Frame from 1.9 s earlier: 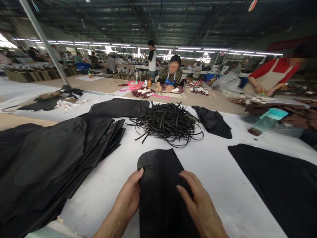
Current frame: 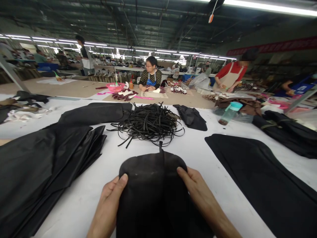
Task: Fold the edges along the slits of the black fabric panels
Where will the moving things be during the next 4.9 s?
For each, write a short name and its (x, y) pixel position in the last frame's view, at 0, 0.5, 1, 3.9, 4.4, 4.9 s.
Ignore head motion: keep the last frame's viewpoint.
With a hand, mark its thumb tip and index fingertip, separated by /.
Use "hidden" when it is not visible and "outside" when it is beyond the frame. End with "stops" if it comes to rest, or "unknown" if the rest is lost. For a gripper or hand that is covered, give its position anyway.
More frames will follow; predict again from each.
black fabric panel with slit: (156, 197) (160, 207) (164, 215) outside outside outside
left hand: (128, 175)/(129, 175) (112, 174)/(111, 175) (111, 175)/(108, 174) unknown
right hand: (179, 166)/(176, 177) (209, 167)/(214, 177) (203, 167)/(208, 177) unknown

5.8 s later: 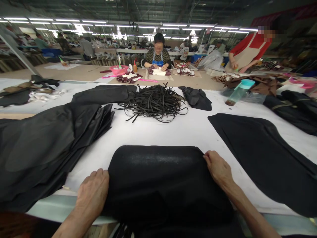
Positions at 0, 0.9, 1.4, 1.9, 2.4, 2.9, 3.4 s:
black fabric panel with slit: (161, 188) (166, 191) (166, 190) (164, 186) (162, 183) (159, 176) (160, 176)
left hand: (102, 180)/(106, 181) (143, 233)/(149, 231) (137, 204)/(149, 193) (125, 171)/(122, 177) (121, 153)/(121, 155) (120, 153)/(121, 155) (146, 150)/(144, 152)
right hand: (206, 156)/(206, 159) outside/(147, 227) unknown

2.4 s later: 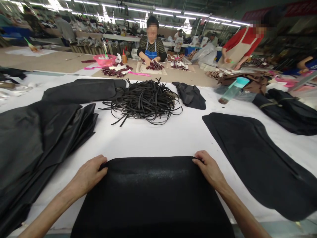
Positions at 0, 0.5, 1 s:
left hand: (106, 167)/(107, 169) (104, 168)/(105, 169) (136, 163)/(134, 165)
right hand: (195, 159)/(196, 161) (193, 154)/(194, 159) (161, 159)/(163, 162)

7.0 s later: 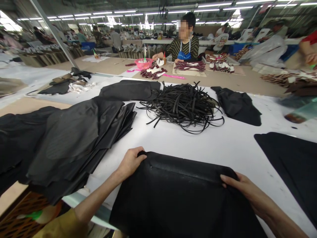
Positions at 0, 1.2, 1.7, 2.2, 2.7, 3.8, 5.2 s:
thin black fabric strip: hidden hidden (189, 139) (192, 160) (196, 183) (180, 183) (185, 180)
left hand: (146, 157)/(145, 159) (131, 147)/(136, 143) (159, 152)/(163, 155) (183, 161)/(192, 157) (182, 177)/(176, 188) (148, 173)/(145, 176) (148, 169)/(148, 176)
right hand: (221, 178)/(217, 179) (231, 162)/(225, 164) (194, 141)/(192, 143) (202, 165)/(199, 169) (211, 191)/(218, 202) (227, 192)/(226, 199) (222, 191)/(229, 205)

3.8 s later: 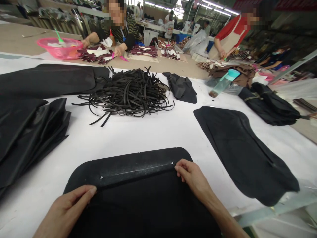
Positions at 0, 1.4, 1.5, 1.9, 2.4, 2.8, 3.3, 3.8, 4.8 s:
thin black fabric strip: (136, 179) (142, 174) stops
thin black fabric strip: hidden hidden hidden (136, 203) (136, 203) (136, 203) hidden hidden (138, 191)
left hand: (95, 188)/(95, 191) (95, 183)/(95, 192) (95, 184)/(94, 191) (96, 182)/(94, 191) (94, 182)/(94, 186) (103, 197)/(123, 180) (118, 196)/(135, 175) (77, 205)/(99, 185) (98, 197)/(101, 192)
right hand: (176, 167)/(176, 173) (174, 166)/(180, 175) (174, 166)/(179, 175) (174, 166)/(179, 174) (176, 165)/(181, 168) (165, 175)/(157, 170) (154, 185)/(141, 176) (180, 179)/(170, 169) (170, 186)/(174, 195)

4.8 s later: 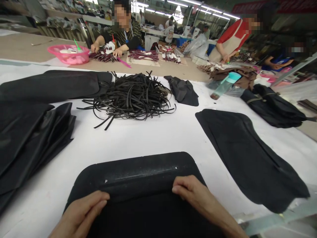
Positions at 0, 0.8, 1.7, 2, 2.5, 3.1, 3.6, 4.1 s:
thin black fabric strip: (141, 195) (148, 168) (145, 169) (145, 171) (146, 170) (149, 169) (139, 172) (150, 171)
left hand: (102, 201)/(105, 196) (102, 176)/(101, 183) (102, 176)/(106, 174) (102, 185)/(114, 177) (102, 193)/(126, 174) (109, 189)/(130, 171) (107, 189)/(120, 173) (134, 186)/(141, 170)
right hand: (174, 190)/(178, 200) (176, 163)/(180, 170) (176, 162)/(181, 169) (178, 162)/(181, 169) (178, 162)/(181, 169) (174, 165)/(170, 165) (154, 179)/(145, 168) (164, 179)/(154, 169)

